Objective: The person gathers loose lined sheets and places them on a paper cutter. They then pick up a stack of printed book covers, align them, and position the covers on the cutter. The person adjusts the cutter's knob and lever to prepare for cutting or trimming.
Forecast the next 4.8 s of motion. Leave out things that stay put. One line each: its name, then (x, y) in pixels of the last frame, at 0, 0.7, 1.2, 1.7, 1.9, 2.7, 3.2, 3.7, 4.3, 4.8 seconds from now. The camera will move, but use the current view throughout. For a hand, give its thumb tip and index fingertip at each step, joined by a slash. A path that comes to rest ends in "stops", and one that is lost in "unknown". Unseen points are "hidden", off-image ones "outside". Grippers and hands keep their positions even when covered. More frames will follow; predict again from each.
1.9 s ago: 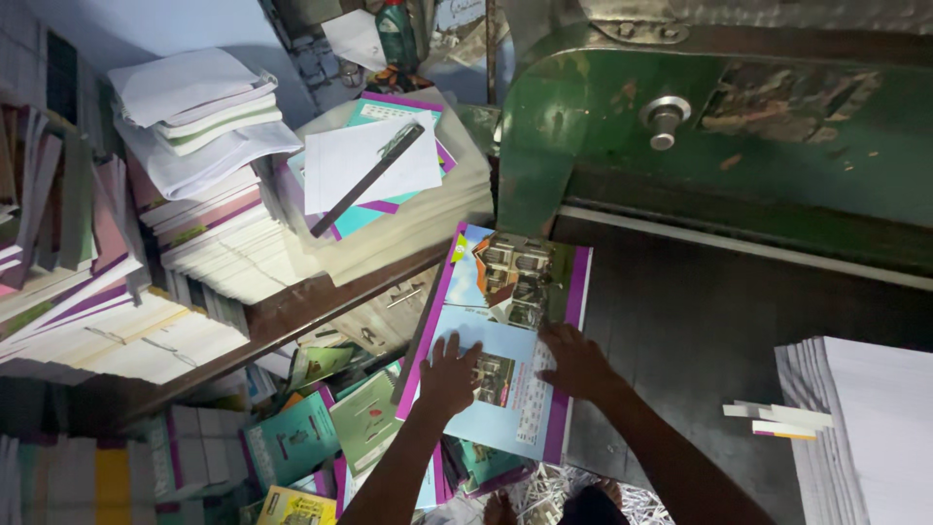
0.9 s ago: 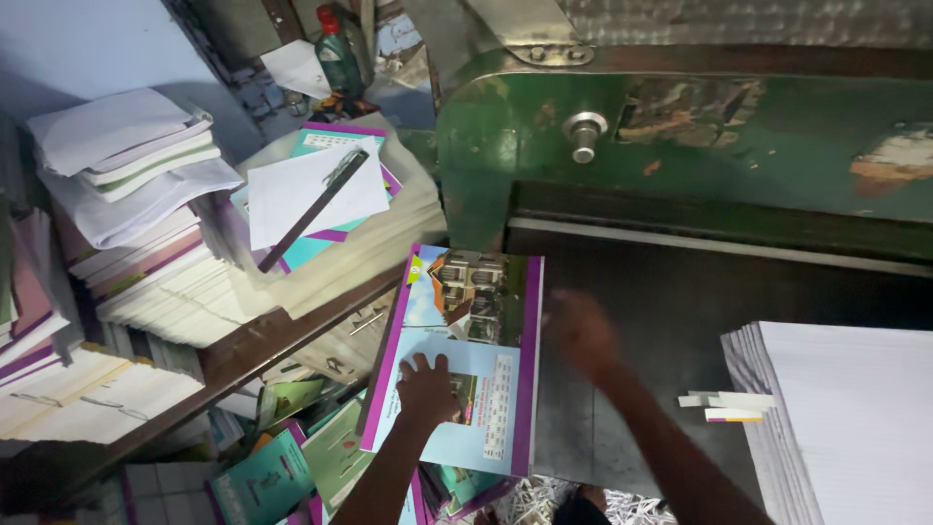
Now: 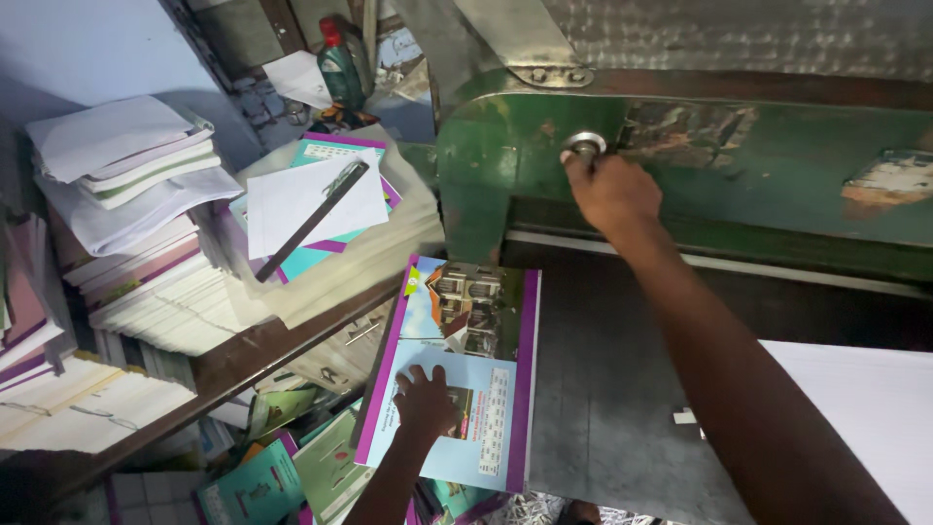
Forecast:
left hand: (450, 407)/(436, 370) (455, 409)/(439, 371) (450, 410)/(438, 371) (457, 408)/(440, 372) (456, 411)/(440, 373) (456, 411)/(441, 373) (455, 414)/(441, 373) (458, 413)/(443, 376) (460, 415)/(443, 376) (465, 392)/(449, 356)
right hand: (571, 156)/(591, 186) (570, 166)/(598, 185) (585, 151)/(570, 187) (563, 175)/(593, 184) (571, 167)/(593, 187) (588, 155)/(589, 190) (584, 159)/(581, 189) (577, 150)/(581, 185) (584, 149)/(585, 180) (604, 159)/(581, 216)

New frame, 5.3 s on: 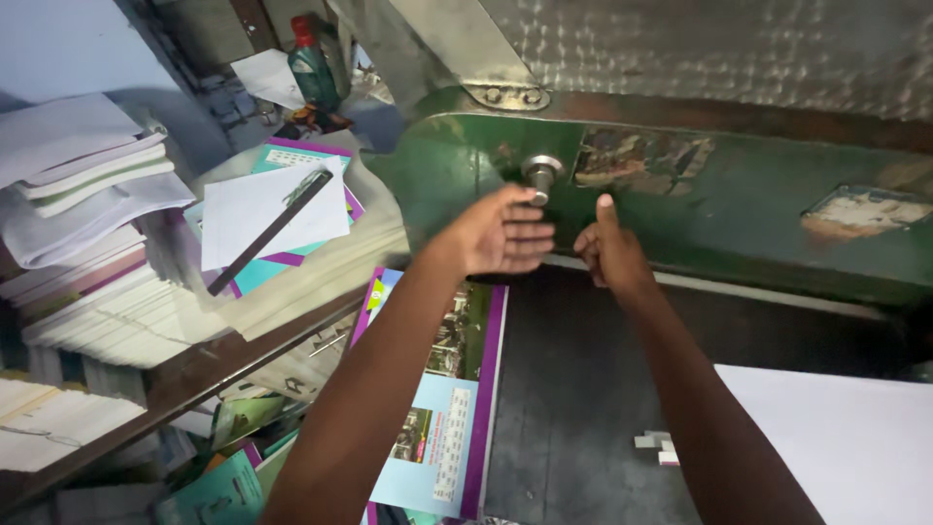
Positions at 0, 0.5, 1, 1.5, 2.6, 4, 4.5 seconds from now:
round metal knob: (541, 179) (537, 182) hidden hidden hidden (559, 195) (563, 199)
left hand: (526, 197)/(537, 217) (566, 188)/(544, 196) (563, 206)/(555, 212) (558, 193)/(559, 205) (562, 210)/(553, 228) (463, 350)/(466, 364) (354, 322)/(353, 312)
right hand: (611, 198)/(581, 249) (581, 159)/(541, 216) (541, 158)/(540, 206) (536, 177)/(520, 195) (559, 176)/(515, 207) (542, 200)/(535, 231) (548, 201)/(539, 234)

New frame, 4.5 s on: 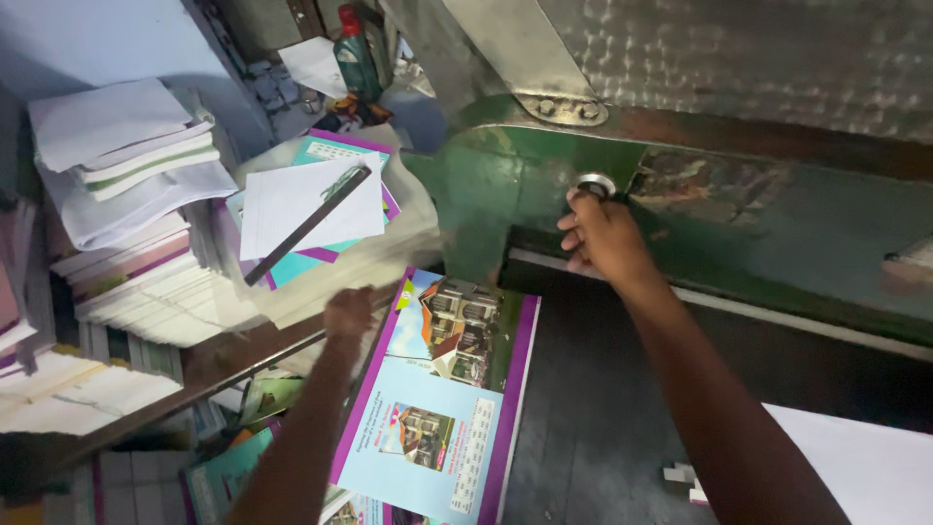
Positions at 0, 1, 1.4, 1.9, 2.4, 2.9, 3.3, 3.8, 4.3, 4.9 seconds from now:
round metal knob: (592, 193) (598, 195) (599, 196) (600, 196) (603, 199) (603, 211) stops
steel ruler with string loop: (308, 226) (323, 215) (326, 219) (334, 209) (388, 274) (491, 347) (540, 381) (572, 373) (624, 361) (595, 309)
left hand: (375, 301)/(375, 291) (312, 283)/(293, 254) (297, 263)/(284, 261) (292, 255)/(293, 252) (346, 327)/(352, 326) (457, 414)/(456, 415) (488, 427)/(486, 424) (512, 402)/(511, 400) (576, 315)/(581, 308) (581, 228)/(582, 226)
right hand: (575, 194)/(565, 227) (591, 198)/(579, 233) (593, 199)/(580, 233) (593, 200)/(579, 235) (592, 200)/(570, 235) (557, 284)/(539, 298) (580, 279)/(565, 266) (607, 269)/(599, 255) (617, 273)/(613, 256) (627, 242)/(623, 223)

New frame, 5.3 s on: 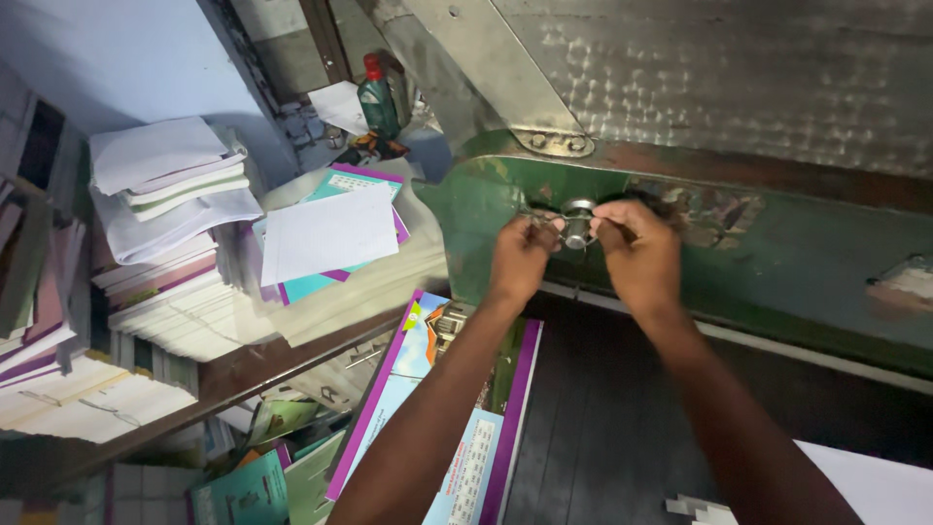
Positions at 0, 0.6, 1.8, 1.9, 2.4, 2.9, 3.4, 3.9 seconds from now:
steel ruler with string loop: (576, 289) (557, 294) (562, 299) (560, 304) (555, 306) (552, 305) (549, 306) (566, 291)
left hand: (559, 224)/(557, 225) (566, 218)/(552, 214) (602, 227)/(590, 249) (597, 227)/(588, 248) (590, 242)/(586, 251) (594, 235)/(591, 250) (589, 233)/(584, 249) (593, 243)/(581, 247)
right hand: (598, 221)/(596, 211) (603, 236)/(609, 226) (602, 202)/(596, 257) (587, 203)/(597, 261) (560, 215)/(585, 266) (564, 214)/(570, 264) (567, 212)/(568, 266) (629, 260)/(635, 285)

